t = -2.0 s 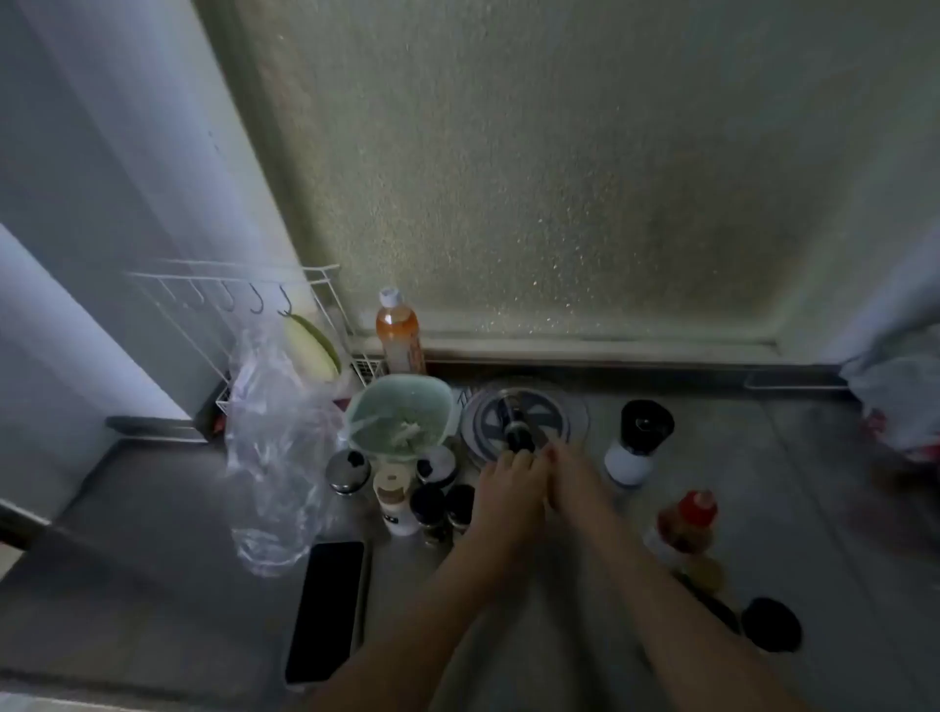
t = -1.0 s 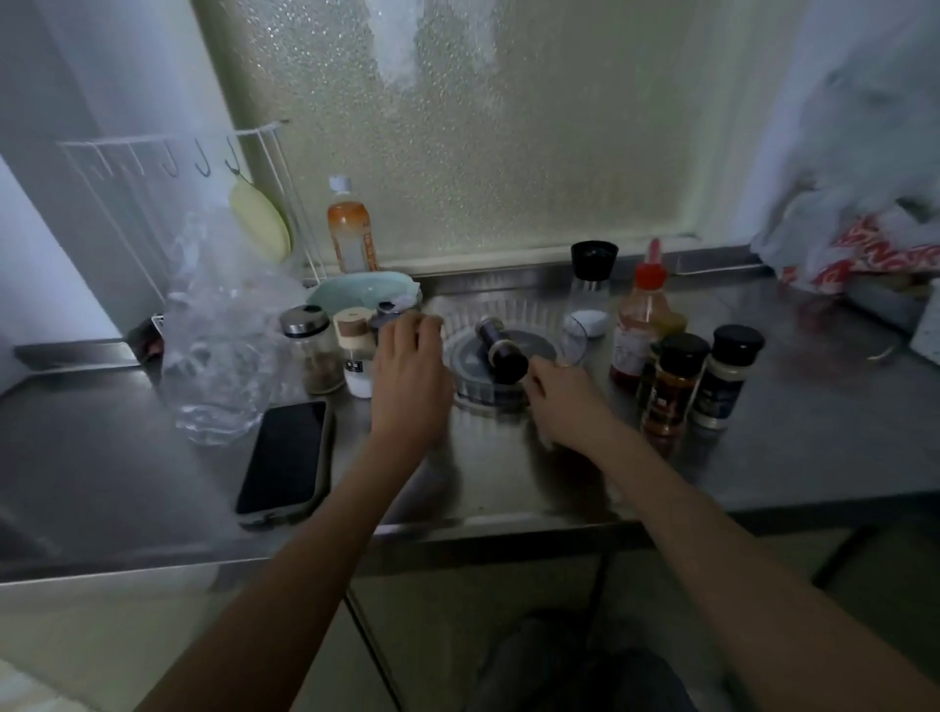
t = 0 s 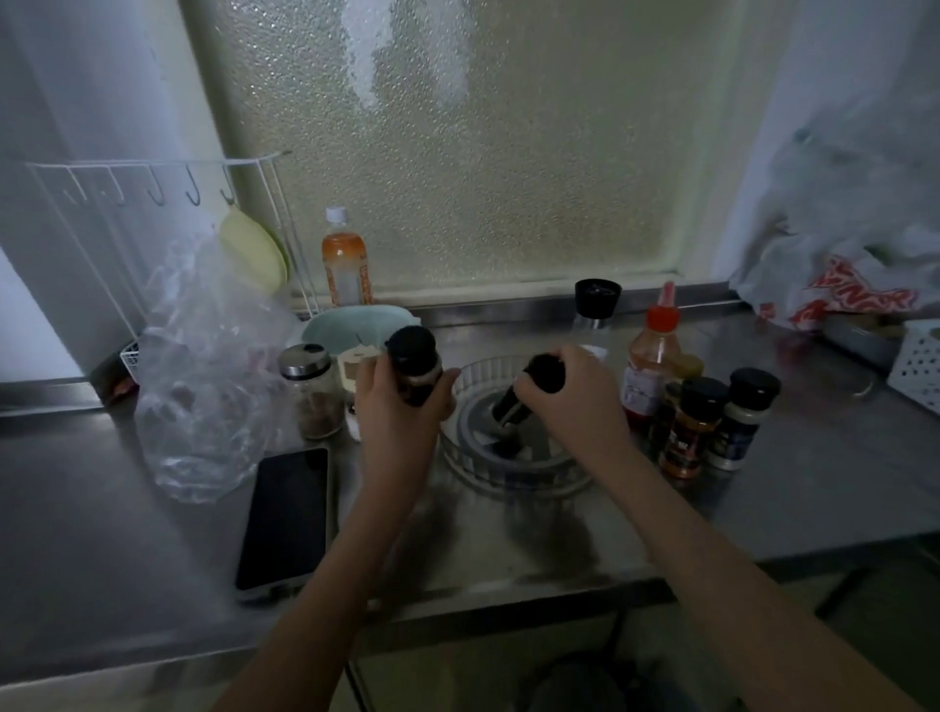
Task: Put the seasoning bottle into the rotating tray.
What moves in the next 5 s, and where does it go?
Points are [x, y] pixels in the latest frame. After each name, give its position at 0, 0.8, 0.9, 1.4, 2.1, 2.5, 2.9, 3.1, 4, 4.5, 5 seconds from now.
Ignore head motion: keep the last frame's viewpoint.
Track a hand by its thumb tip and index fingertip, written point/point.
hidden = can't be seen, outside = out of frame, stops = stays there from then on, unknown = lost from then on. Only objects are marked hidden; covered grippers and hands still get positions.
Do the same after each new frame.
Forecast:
black-capped pale seasoning jar: [527, 391] [503, 401] stops
black-capped beige seasoning jar: [416, 367] [470, 388] stops
black-capped orange spice jar: [692, 427] [692, 427] [692, 427] [667, 413] [496, 396] stops
black-capped dark-label seasoning jar: [740, 420] [740, 420] [740, 420] [740, 420] [740, 420] [740, 420] [740, 420] [740, 420] [740, 420] [738, 409] [544, 423]
left hand: [452, 369]/[413, 353] [430, 386]/[413, 364] [427, 386]/[399, 367] [432, 392]/[389, 388] [446, 423]/[430, 446] [438, 409]/[428, 427] [457, 422]/[446, 429] [438, 409]/[437, 413] [442, 407]/[441, 400] [469, 420]/[456, 383] [455, 411]/[445, 412]
right hand: [518, 375]/[541, 373] [591, 370]/[625, 347] [660, 375]/[718, 355] [639, 416]/[688, 397] [563, 406]/[586, 393] [565, 469]/[553, 466] [584, 432]/[591, 385] [670, 376]/[716, 339] [701, 350]/[734, 318] [713, 405]/[754, 388] [525, 431]/[551, 392]

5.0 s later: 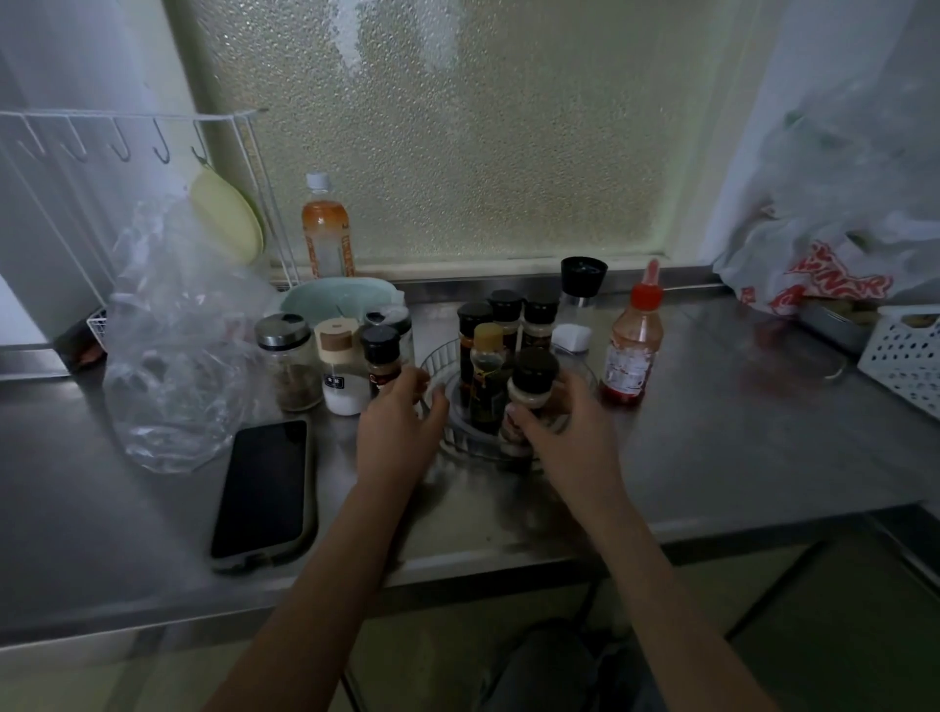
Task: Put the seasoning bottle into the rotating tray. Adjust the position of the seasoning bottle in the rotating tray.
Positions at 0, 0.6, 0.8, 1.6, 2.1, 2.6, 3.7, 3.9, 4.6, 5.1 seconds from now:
black-capped beige seasoning jar: [538, 324] [538, 324] [538, 324] [538, 324] [538, 324] [538, 324] [538, 324] [538, 324] [555, 373] [568, 351]
black-capped dark-label seasoning jar: [526, 399] [426, 342] stops
red-nozzle chili sauce bottle: [633, 345] [633, 345] [633, 345] [516, 390] [463, 360] stops
glass salt grinder with black top: [577, 304] [577, 304] [577, 304] [577, 304] [577, 304] [577, 290] [514, 376] stops
black-capped brown spice jar: [382, 360] [382, 360] [382, 360] [382, 360] [382, 360] [382, 360] [382, 360] [377, 362] [427, 380] [461, 374]
left hand: [437, 386]/[427, 387] [441, 396]/[444, 408] [442, 397]/[438, 371] [432, 398]/[434, 366] [424, 399]/[419, 395] [427, 399]/[427, 402] [429, 395]/[420, 394] [403, 379]/[372, 374] [456, 387]/[424, 372] [484, 389]/[458, 380]
right hand: [507, 406]/[533, 368] [621, 345]/[632, 327] [620, 332]/[672, 318] [502, 391]/[531, 363] [597, 357]/[602, 343] [568, 308]/[574, 305] [498, 398]/[524, 367] [583, 396]/[586, 383] [544, 388]/[582, 396] [552, 378]/[581, 394]

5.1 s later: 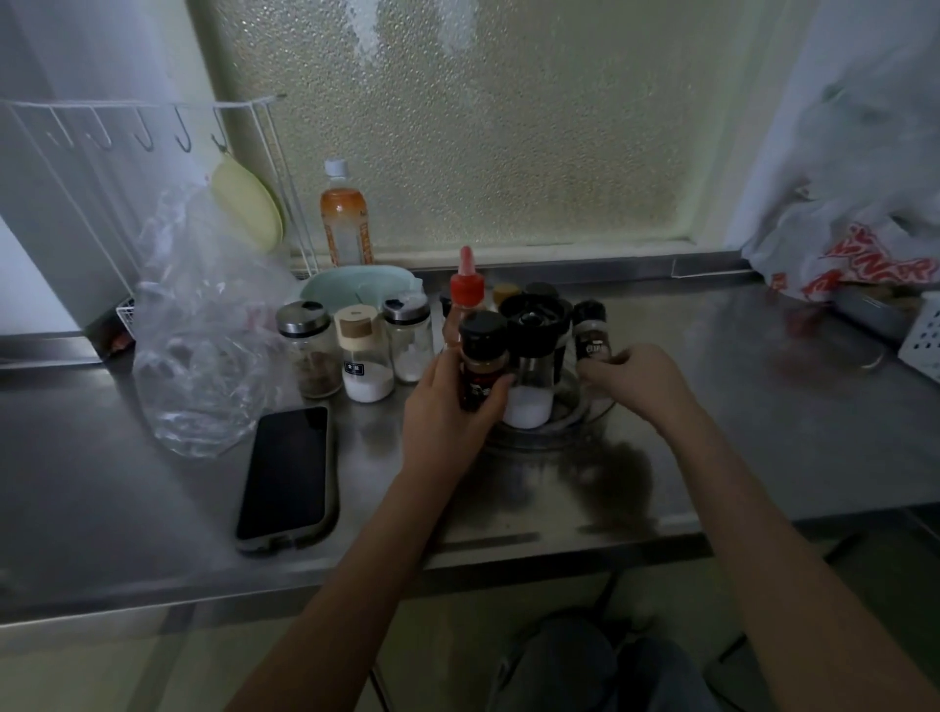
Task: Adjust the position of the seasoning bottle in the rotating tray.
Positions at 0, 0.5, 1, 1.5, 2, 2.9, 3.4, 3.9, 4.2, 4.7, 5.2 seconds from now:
black-capped beige seasoning jar: [590, 338] [578, 360] [505, 381] stops
black-capped brown spice jar: [482, 360] [480, 352] [469, 350] [471, 308] stops
beige-capped salt shaker: [363, 354] [363, 354] [363, 354] [361, 342] [440, 332] [497, 288] [497, 288] [497, 288] [497, 288] [497, 288] hidden
steel-lidded glass shaker of white seasoning: [410, 336] [410, 336] [410, 336] [410, 336] [410, 336] [409, 329] [386, 323] [468, 342] [483, 349] [472, 362] [469, 290]
left hand: [504, 377]/[477, 367] [503, 369]/[476, 357] [470, 374]/[443, 358] [391, 354]/[343, 354] [460, 345]/[429, 321] [417, 333]/[389, 308] [416, 319]/[361, 303] [496, 349]/[446, 309] [507, 354]/[466, 311] [489, 355]/[443, 310] [338, 332]/[281, 324]
right hand: [573, 366]/[603, 383] [571, 395]/[588, 385] [563, 438]/[560, 432] [595, 416]/[591, 423] [594, 424]/[590, 424] [583, 434]/[582, 430] [591, 442]/[567, 422] [586, 456]/[552, 424] [583, 457]/[547, 424] [591, 452]/[561, 395] [603, 458]/[571, 417]

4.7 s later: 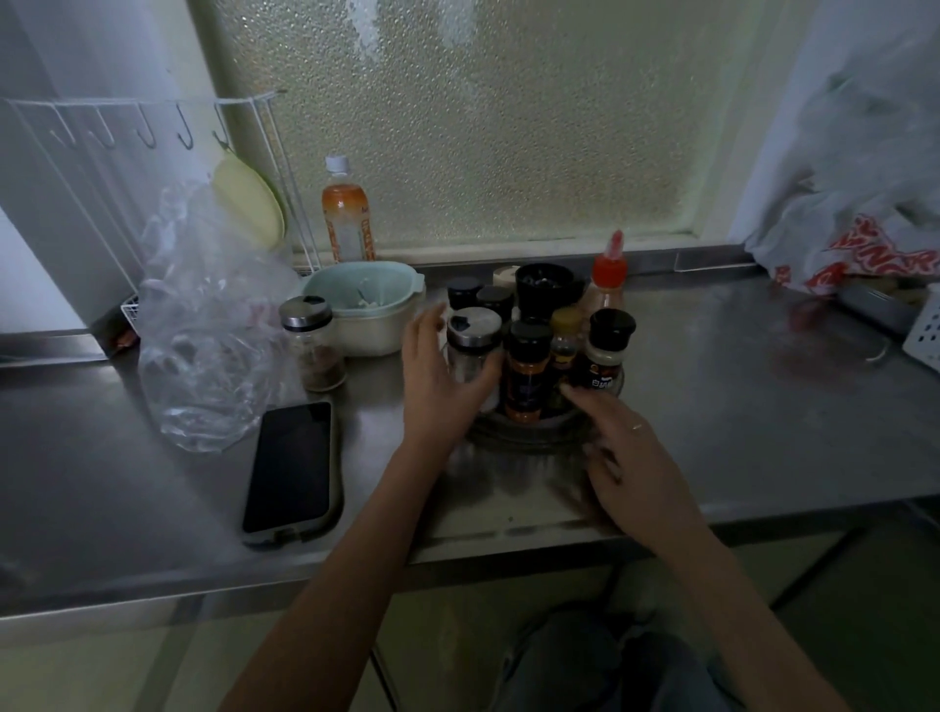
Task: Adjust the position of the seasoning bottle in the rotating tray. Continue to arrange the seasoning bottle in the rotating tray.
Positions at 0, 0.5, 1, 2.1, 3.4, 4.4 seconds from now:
black-capped orange spice jar: [524, 371] [524, 371] [524, 371] [524, 371] hidden [503, 264]
steel-lidded glass shaker of white seasoning: [474, 357] [473, 280] stops
steel-lidded glass shaker of brown spice: [314, 344] [308, 330] [474, 322] [471, 352] [468, 349] [465, 325]
left hand: [491, 350]/[445, 305] [341, 328]/[284, 320] [507, 322]/[459, 282] [489, 357]/[461, 321] [493, 383]/[467, 348] [480, 348]/[425, 294]
right hand: [593, 446]/[563, 389] [606, 452]/[573, 411] [602, 460]/[564, 420] [603, 466]/[563, 420] [477, 300]/[486, 282] [488, 257]/[478, 239]

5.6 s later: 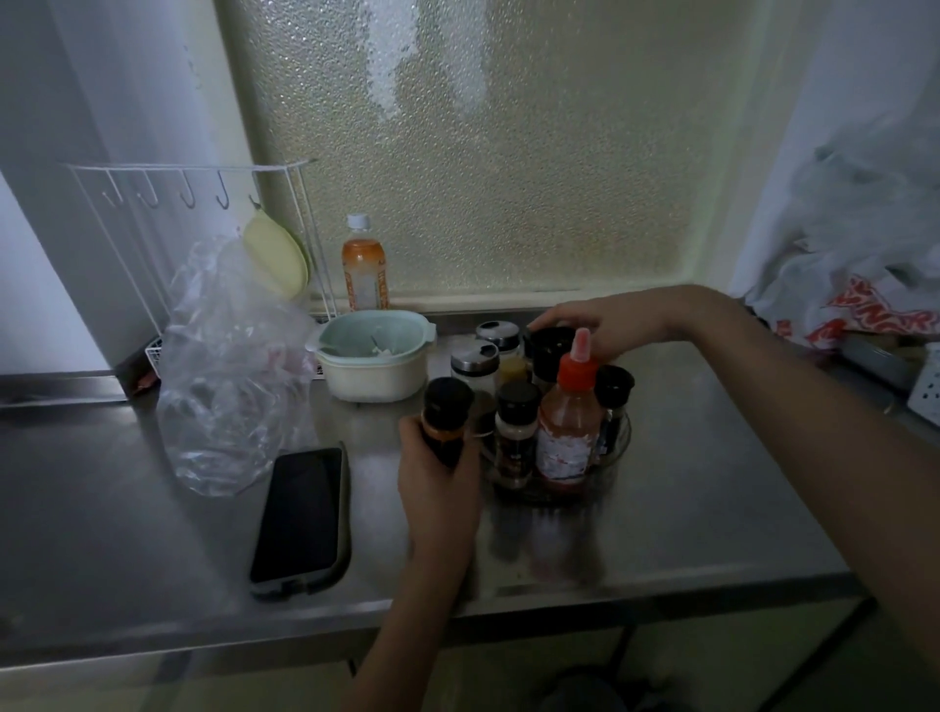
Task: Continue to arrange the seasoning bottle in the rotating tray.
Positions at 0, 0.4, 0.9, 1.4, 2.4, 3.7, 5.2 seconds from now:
black-capped orange spice jar: [445, 423] [451, 429] [404, 432] [433, 429] [452, 429] [438, 428] [483, 429]
glass salt grinder with black top: [555, 352] [555, 334] [464, 295] [462, 372] [473, 371] [489, 341] [489, 341]
left hand: [470, 433]/[452, 434] [476, 442]/[458, 442] [438, 429]/[421, 437] [454, 443]/[437, 444] [482, 440]/[457, 440] [467, 430]/[454, 441] [514, 433]/[493, 426]
right hand: [563, 357]/[528, 328] [548, 342]/[526, 317] [462, 254]/[453, 218] [443, 355]/[427, 313] [460, 369]/[438, 336] [617, 482]/[600, 459] [537, 352]/[508, 320]

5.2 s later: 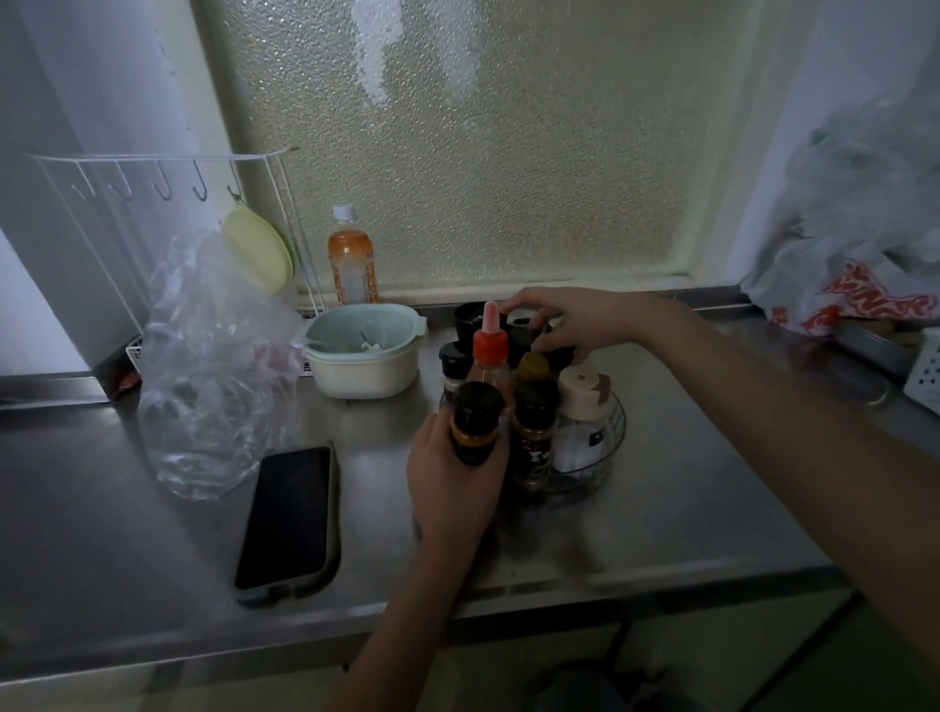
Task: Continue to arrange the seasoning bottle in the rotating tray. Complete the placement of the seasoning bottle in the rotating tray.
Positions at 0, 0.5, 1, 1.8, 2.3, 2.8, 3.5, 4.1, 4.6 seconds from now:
black-capped beige seasoning jar: [555, 357] [558, 382] stops
black-capped orange spice jar: [474, 426] [480, 427] [479, 427] [503, 438] [486, 433] [469, 414] [578, 452] [496, 420] [411, 412]
red-nozzle chili sauce bottle: [489, 367] [489, 367] [489, 367] [489, 367] [493, 367] [646, 337] [655, 364] [656, 336] [611, 375]
black-capped brown spice jar: [533, 433] [533, 433] [533, 433] [533, 433] [533, 433] [533, 433] [548, 419] [561, 407] [445, 377]
beige-capped salt shaker: [582, 420] [579, 421] [619, 335] [584, 356] [596, 362] stops
left hand: [506, 429]/[484, 422] [505, 429]/[483, 425] [503, 434]/[482, 434] [532, 448]/[497, 440] [515, 440]/[482, 438] [499, 427]/[481, 406] [600, 488]/[593, 475] [534, 438]/[542, 429] [451, 405]/[451, 405]
right hand: [530, 345]/[499, 312] [569, 420]/[572, 371] [615, 325]/[634, 271] [580, 359]/[606, 319] [481, 378]/[489, 339] [659, 275]/[676, 268] [658, 315]/[680, 306] [683, 273]/[698, 282] [597, 330]/[621, 320]

